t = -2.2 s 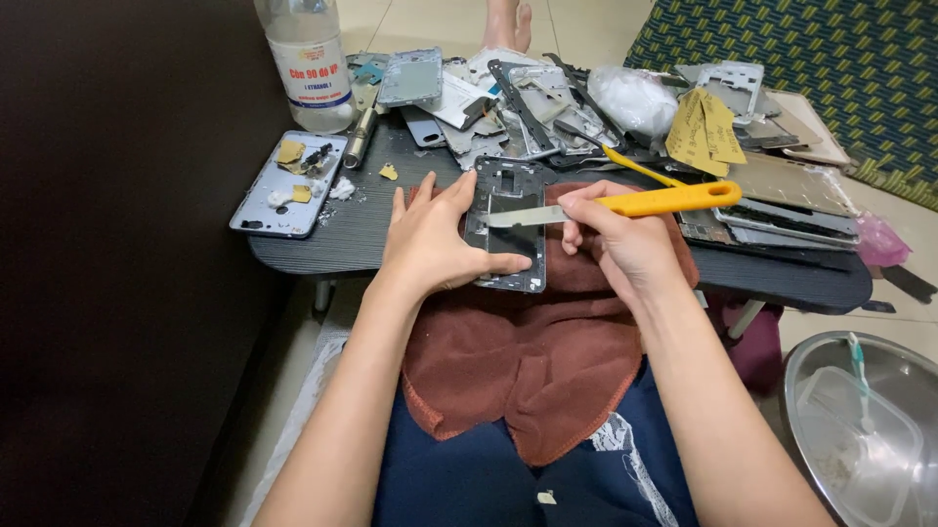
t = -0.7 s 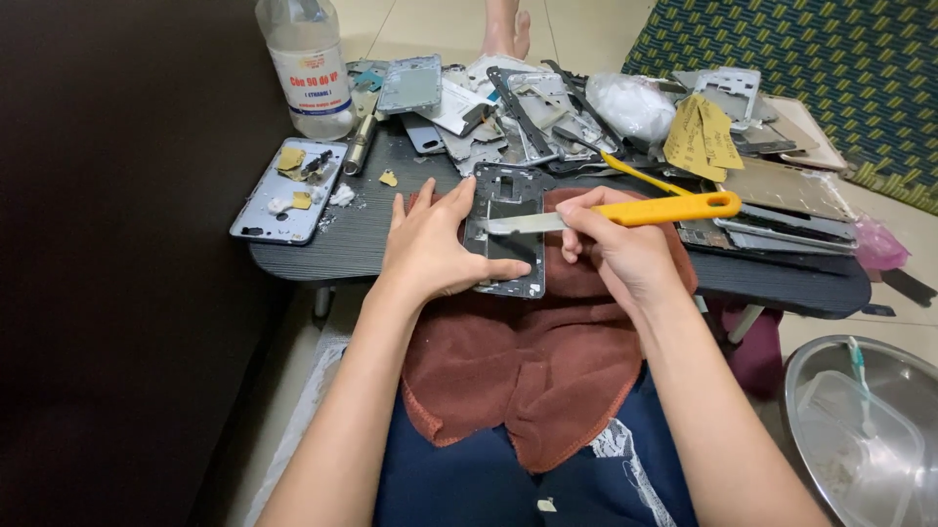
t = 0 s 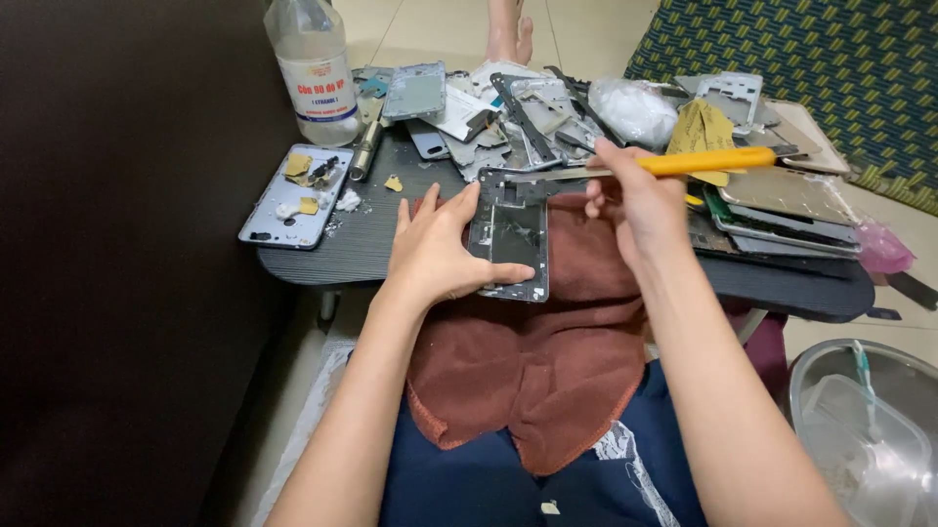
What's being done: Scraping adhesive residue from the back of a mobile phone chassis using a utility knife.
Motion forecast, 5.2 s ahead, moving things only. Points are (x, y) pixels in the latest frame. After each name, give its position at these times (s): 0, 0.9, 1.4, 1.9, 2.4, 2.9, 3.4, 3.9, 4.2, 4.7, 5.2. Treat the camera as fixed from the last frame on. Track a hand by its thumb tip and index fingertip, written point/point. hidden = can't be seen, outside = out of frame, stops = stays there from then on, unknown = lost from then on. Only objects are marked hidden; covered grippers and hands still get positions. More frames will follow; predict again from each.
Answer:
yellow-handled utility knife: (642, 167) (619, 181) (619, 182) (619, 185) (616, 186) stops
right hand: (599, 142)/(602, 156) (575, 164)/(581, 171) (578, 167)/(584, 174) (573, 170)/(579, 177) (571, 174)/(579, 157) (575, 178)/(581, 159) (567, 180)/(570, 168) (569, 179)/(573, 166) (570, 180)/(574, 169) (575, 164)/(584, 166) (577, 167)/(581, 169)

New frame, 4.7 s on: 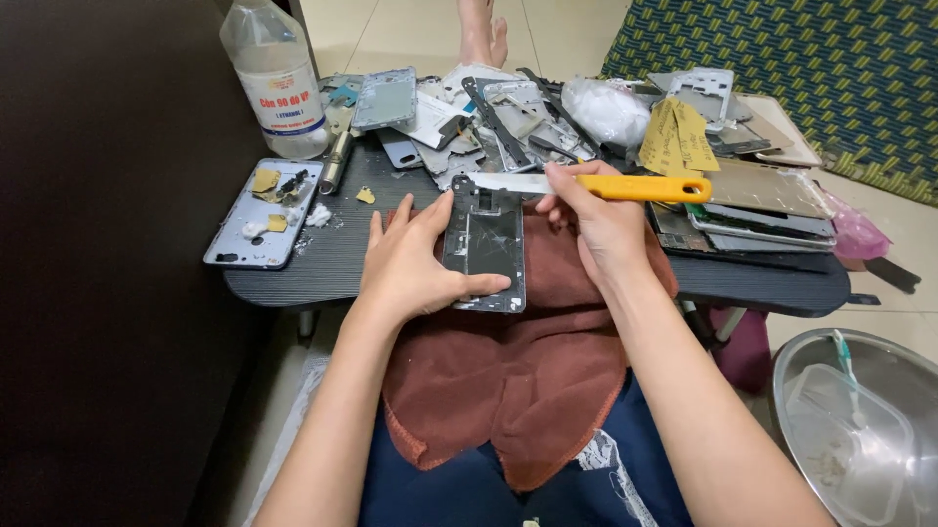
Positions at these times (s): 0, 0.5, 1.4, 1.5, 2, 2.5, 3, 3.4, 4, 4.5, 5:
yellow-handled utility knife: (586, 186) (586, 187) (592, 202) (593, 201) (581, 197) (578, 203) (576, 202) (581, 201) (587, 200) (588, 202) (595, 203)
right hand: (550, 170)/(560, 171) (551, 172)/(556, 174) (571, 164)/(576, 193) (587, 160)/(577, 188) (590, 169)/(588, 188) (583, 174)/(575, 191) (581, 174)/(573, 189) (589, 176)/(581, 191) (596, 176)/(589, 191) (598, 175)/(590, 192) (601, 175)/(598, 192)

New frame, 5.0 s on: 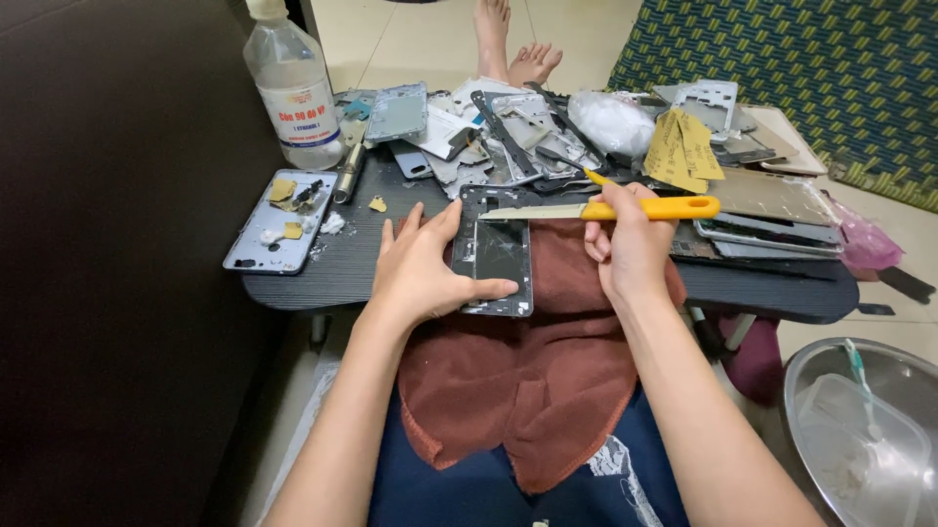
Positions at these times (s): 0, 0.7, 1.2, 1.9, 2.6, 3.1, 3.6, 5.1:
right hand: (605, 184)/(602, 200) (606, 180)/(597, 199) (592, 182)/(588, 203) (604, 183)/(600, 201) (589, 185)/(593, 207) (589, 184)/(596, 205) (590, 184)/(599, 206) (581, 181)/(592, 205)

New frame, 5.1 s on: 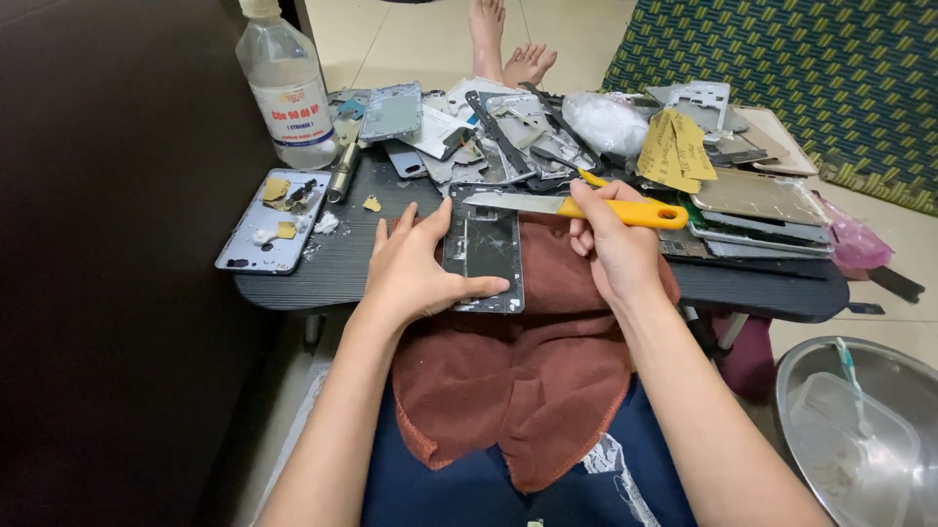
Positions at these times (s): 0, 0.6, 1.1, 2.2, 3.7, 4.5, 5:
left hand: (503, 291)/(445, 205) (499, 271)/(445, 192) (439, 217)/(421, 218) (441, 217)/(432, 216) (468, 227)/(430, 210) (466, 229)/(435, 220) (467, 228)/(436, 219)

